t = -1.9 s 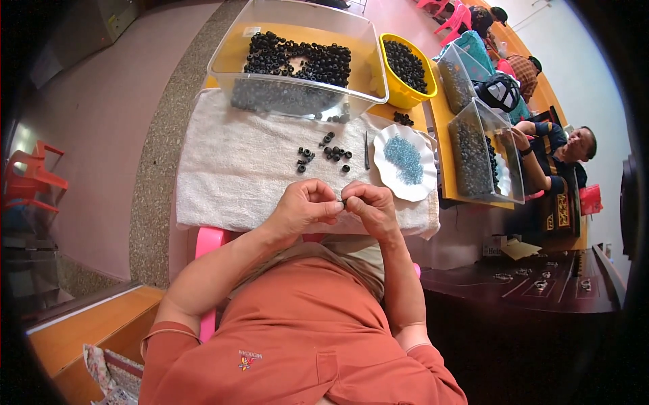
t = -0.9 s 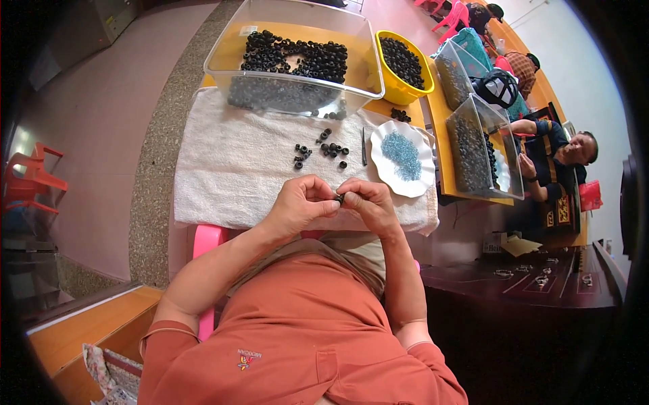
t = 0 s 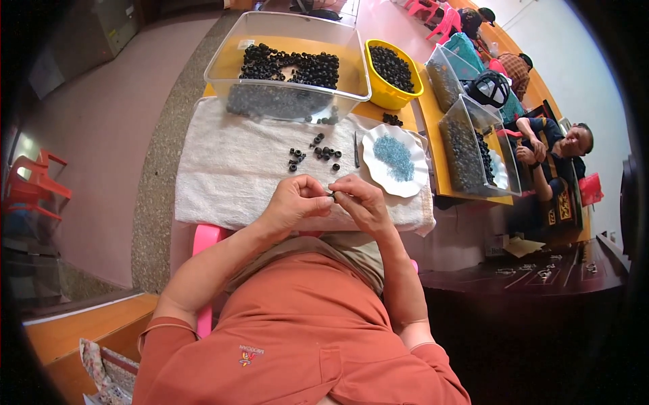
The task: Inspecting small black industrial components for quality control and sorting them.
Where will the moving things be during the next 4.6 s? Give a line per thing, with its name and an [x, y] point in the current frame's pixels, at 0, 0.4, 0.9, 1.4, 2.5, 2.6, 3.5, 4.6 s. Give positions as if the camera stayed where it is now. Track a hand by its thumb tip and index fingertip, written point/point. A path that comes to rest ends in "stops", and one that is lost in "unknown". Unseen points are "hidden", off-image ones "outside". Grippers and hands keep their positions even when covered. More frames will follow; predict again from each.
left hand: [328, 201]/[323, 195] [325, 194]/[321, 189] [324, 192]/[321, 183] [326, 192]/[321, 185] [324, 186]/[323, 185] [326, 188]/[325, 186] stops
right hand: [336, 198]/[332, 189] [333, 203]/[331, 183] [328, 204]/[326, 184] [326, 199]/[329, 184] [330, 195]/[338, 182] [330, 196]/[337, 183] [340, 188]/[345, 177] [340, 172]/[342, 163]

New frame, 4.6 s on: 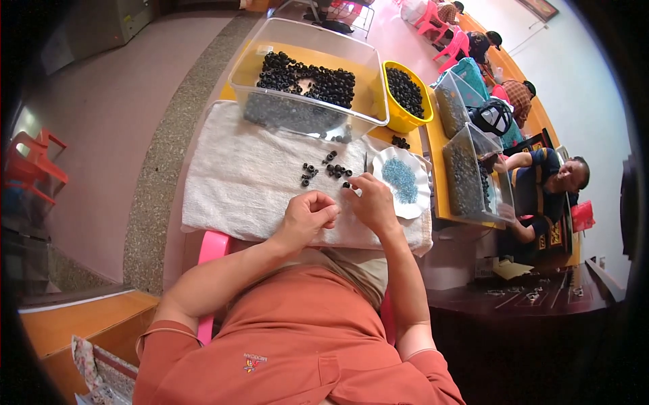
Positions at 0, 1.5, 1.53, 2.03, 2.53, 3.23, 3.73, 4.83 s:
small black plastic component: [347, 185] hidden hidden [339, 212] [337, 213] [337, 213] [338, 213] [340, 218]
right hand: [348, 190]/[351, 181] [336, 219]/[341, 208] [337, 219]/[341, 208] [371, 208]/[375, 200] [397, 196]/[394, 197] [391, 201]/[392, 201] [388, 212]/[391, 209] [345, 217]/[344, 214]

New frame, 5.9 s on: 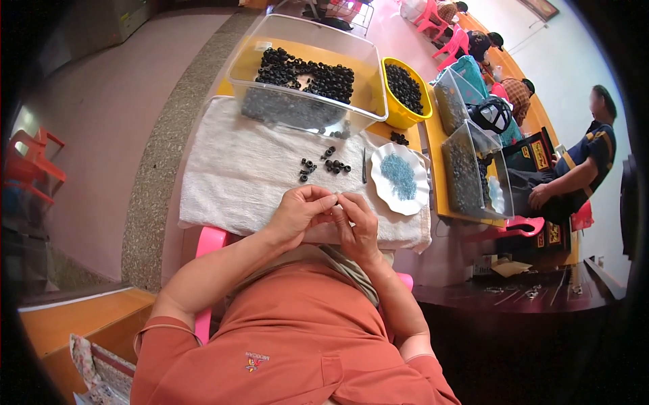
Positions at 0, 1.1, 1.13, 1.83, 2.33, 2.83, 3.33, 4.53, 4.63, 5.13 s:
small black plastic cap: hidden [329, 154] [329, 155] [347, 184] [341, 193] [341, 198] [343, 198] [339, 203] [338, 202] [337, 197]
right hand: [336, 208]/[337, 196] [331, 158]/[325, 152] [333, 160]/[328, 152] [348, 189]/[345, 181] [344, 199]/[340, 191] [343, 203]/[341, 196] [346, 202]/[343, 198] [344, 205]/[342, 200] [343, 203]/[341, 197] [333, 207]/[339, 189]

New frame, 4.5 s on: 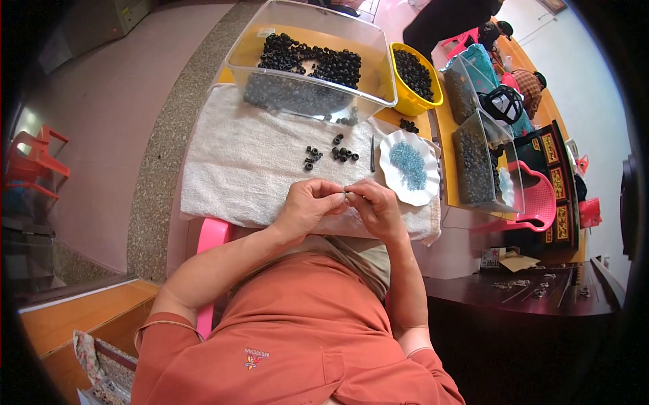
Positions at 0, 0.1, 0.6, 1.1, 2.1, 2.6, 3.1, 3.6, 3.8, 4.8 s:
small black plastic cap: [346, 193] [345, 192] [344, 187] [345, 187] [348, 188] [347, 191] [347, 191] [440, 118] [446, 84] hidden
left hand: [342, 196]/[344, 192] [341, 195]/[342, 190] [338, 188]/[338, 186] [337, 191]/[334, 188] [337, 182]/[344, 190] [339, 188]/[345, 197] [339, 188]/[343, 196] [337, 186]/[341, 192] [340, 188]/[343, 193] [341, 191]/[344, 193]
right hand: [352, 195]/[349, 190] [350, 193]/[348, 187] [339, 197]/[346, 179] [337, 201]/[340, 182] [343, 194]/[354, 179] [344, 198]/[351, 183] [343, 197]/[349, 185] [432, 120]/[441, 112] [444, 87]/[452, 81] [350, 165]/[346, 157]

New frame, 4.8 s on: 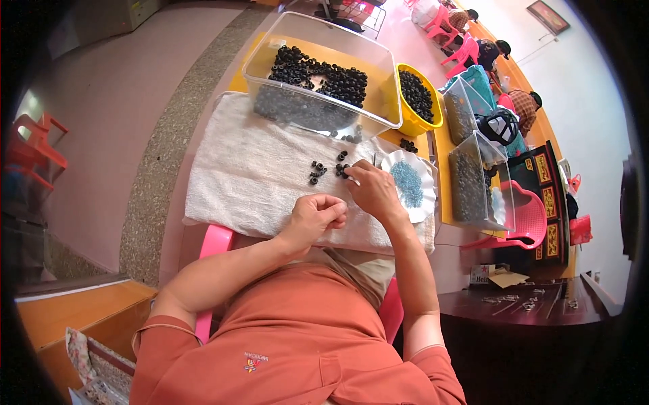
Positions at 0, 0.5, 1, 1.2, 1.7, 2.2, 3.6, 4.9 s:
small black plastic component: [345, 174] [342, 177] [352, 191] [349, 203] [347, 210] [347, 213] hidden hidden
right hand: [351, 181]/[348, 172] [343, 181]/[344, 174] [352, 199]/[352, 189] [347, 210]/[353, 203] [341, 217]/[347, 205] [338, 220]/[348, 211] [404, 203]/[403, 204] [362, 222]/[363, 219]

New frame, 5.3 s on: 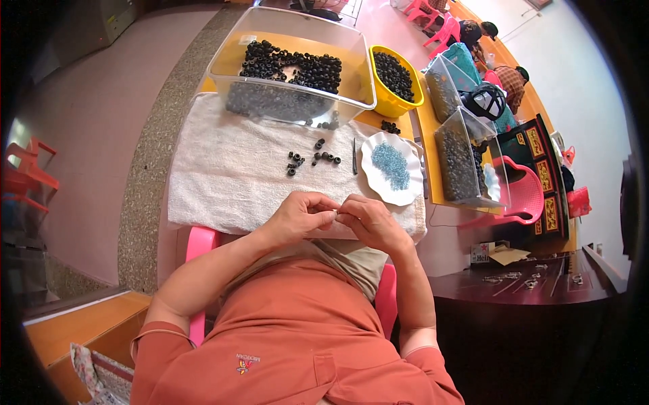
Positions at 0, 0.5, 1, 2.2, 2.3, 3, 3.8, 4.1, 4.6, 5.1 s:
small black plastic cap: [316, 159] [316, 159] [316, 159] [315, 163] [316, 163] [330, 180] [332, 193] stops
left hand: [333, 215]/[339, 210] [334, 217]/[336, 214] [334, 211]/[333, 210] [328, 196]/[326, 193] [328, 196]/[326, 193] [324, 192]/[322, 191] [324, 193]/[324, 191] [326, 197]/[328, 193] stops
right hand: [342, 217]/[345, 215] [341, 220]/[342, 215] [339, 217]/[336, 212] [322, 169]/[320, 161] [321, 170]/[321, 161] [337, 182]/[332, 174] [341, 192]/[335, 186] [340, 194]/[334, 190] [337, 198]/[332, 197] [334, 196]/[327, 197]

